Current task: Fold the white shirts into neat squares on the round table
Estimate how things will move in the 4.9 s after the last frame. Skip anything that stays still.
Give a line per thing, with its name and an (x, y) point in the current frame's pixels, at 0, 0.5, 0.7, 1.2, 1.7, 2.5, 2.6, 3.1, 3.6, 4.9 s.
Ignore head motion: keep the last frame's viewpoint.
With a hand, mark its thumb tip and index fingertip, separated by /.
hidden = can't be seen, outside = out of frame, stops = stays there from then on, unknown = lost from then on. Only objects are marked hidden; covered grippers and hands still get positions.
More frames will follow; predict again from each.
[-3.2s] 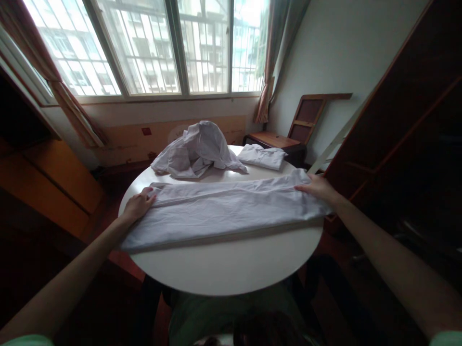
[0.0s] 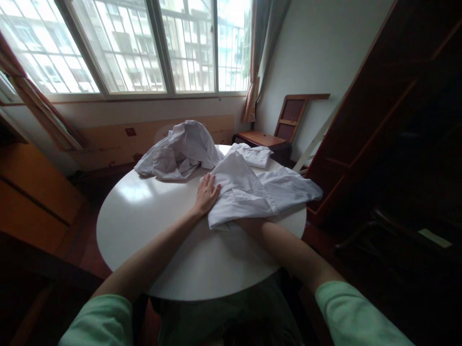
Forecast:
left hand: (220, 185)/(216, 176) (223, 191)/(218, 182) (223, 192)/(218, 183) (209, 181)/(207, 175) (211, 177)/(211, 181) (207, 178)/(207, 181) stops

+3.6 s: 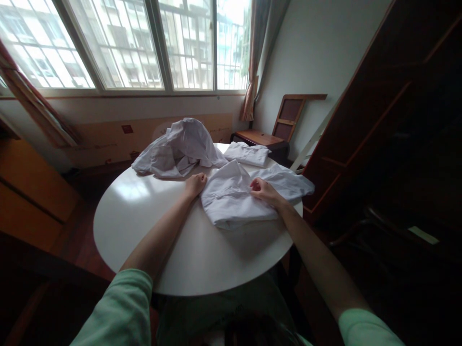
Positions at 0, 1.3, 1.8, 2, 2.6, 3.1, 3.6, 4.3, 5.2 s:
white shirt: (246, 195) (247, 195) (247, 193) (246, 193) (247, 210) (253, 226) (246, 203) (250, 200) (247, 206)
left hand: (205, 177)/(205, 181) (206, 176)/(205, 181) (209, 178)/(207, 182) (209, 178)/(208, 182) (205, 201)/(199, 206) (208, 233)/(213, 232) (215, 215)/(210, 217) (207, 221)/(204, 208) (202, 235)/(200, 238)
right hand: (252, 193)/(252, 188) (247, 187)/(250, 187) (245, 182)/(248, 182) (243, 193)/(249, 200) (288, 185)/(290, 185) (280, 175)/(284, 173) (262, 152)/(269, 145) (288, 226)/(282, 226) (289, 240)/(287, 237)

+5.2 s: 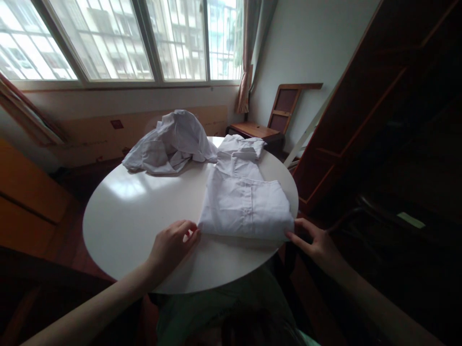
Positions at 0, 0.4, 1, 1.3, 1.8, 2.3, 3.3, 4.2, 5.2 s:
white shirt: (242, 200) (243, 200) (242, 196) (241, 200) (241, 199) (241, 199) (241, 196) (239, 195) (236, 192)
left hand: (197, 231)/(195, 234) (196, 229)/(195, 235) (185, 216)/(183, 222) (191, 219)/(192, 222) (198, 215)/(193, 222) (193, 224)/(192, 228) (213, 198)/(211, 200) (215, 177)/(215, 175) (217, 174)/(206, 176)
right hand: (285, 232)/(283, 229) (287, 233)/(285, 233) (289, 222)/(289, 223) (287, 227)/(283, 227) (285, 225)/(284, 232) (285, 225)/(282, 230) (278, 199)/(274, 196) (264, 185)/(265, 185) (256, 182)/(259, 184)

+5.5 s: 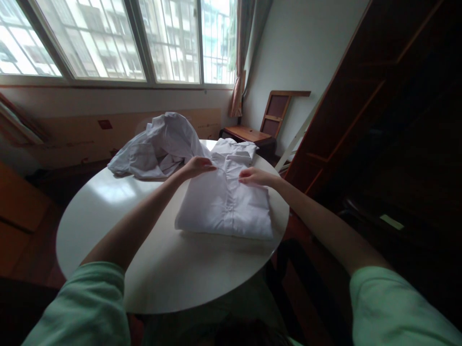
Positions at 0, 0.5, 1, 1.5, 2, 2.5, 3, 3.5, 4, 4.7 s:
left hand: (215, 172)/(206, 174) (217, 172)/(210, 182) (233, 175)/(231, 177) (231, 185)/(231, 186) (230, 184)/(229, 184) (227, 184)/(227, 176) (200, 184)/(193, 181) (210, 185)/(209, 171) (208, 238)/(209, 211) (188, 227)/(185, 221)
right hand: (239, 184)/(242, 186) (231, 186)/(231, 187) unknown

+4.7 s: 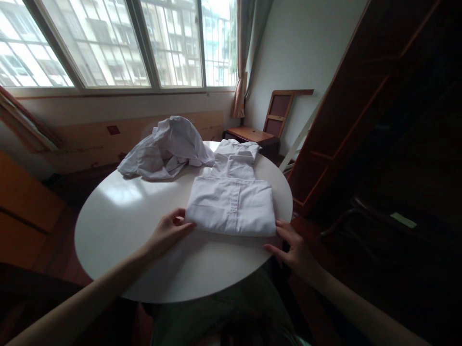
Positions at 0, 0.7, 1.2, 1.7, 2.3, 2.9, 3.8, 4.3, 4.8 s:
white shirt: (232, 199) (215, 212) (206, 212) (208, 209) (207, 207) (205, 203) (204, 202) (210, 200) (211, 201)
left hand: (195, 223)/(193, 218) (163, 201)/(155, 207) (167, 203)/(161, 190) (169, 253)/(187, 234) (159, 251)/(186, 224) (182, 230)/(198, 213) (154, 192)/(159, 192) (183, 215)/(191, 189) (211, 203)/(211, 205)
right hand: (265, 244)/(265, 231) (256, 287)/(257, 296) (257, 183)/(261, 181) (264, 188)/(266, 186) (272, 199)/(275, 199) (270, 199)/(274, 198) (199, 178)/(203, 174) unknown

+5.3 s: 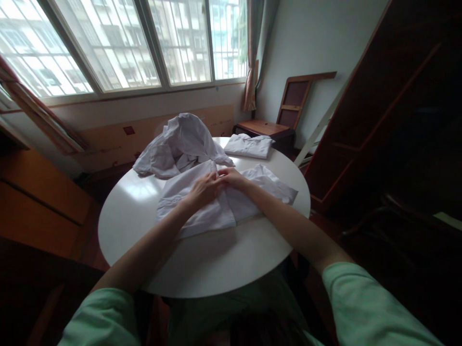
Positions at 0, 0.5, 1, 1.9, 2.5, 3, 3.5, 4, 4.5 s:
left hand: (217, 187)/(224, 182) (211, 184)/(217, 180) (194, 173)/(192, 174) (199, 174)/(200, 172) (208, 183)/(210, 182) (207, 183)/(209, 182) (207, 183)/(210, 182) (208, 184)/(210, 183) (176, 165)/(176, 164)
right hand: (218, 182)/(213, 180) (217, 179)/(213, 177) (219, 181)/(216, 180) (210, 190)/(208, 187) (217, 190)/(219, 190) (219, 188)/(220, 191) (214, 182)/(213, 185) (209, 188)/(206, 190) (215, 191)/(212, 189)

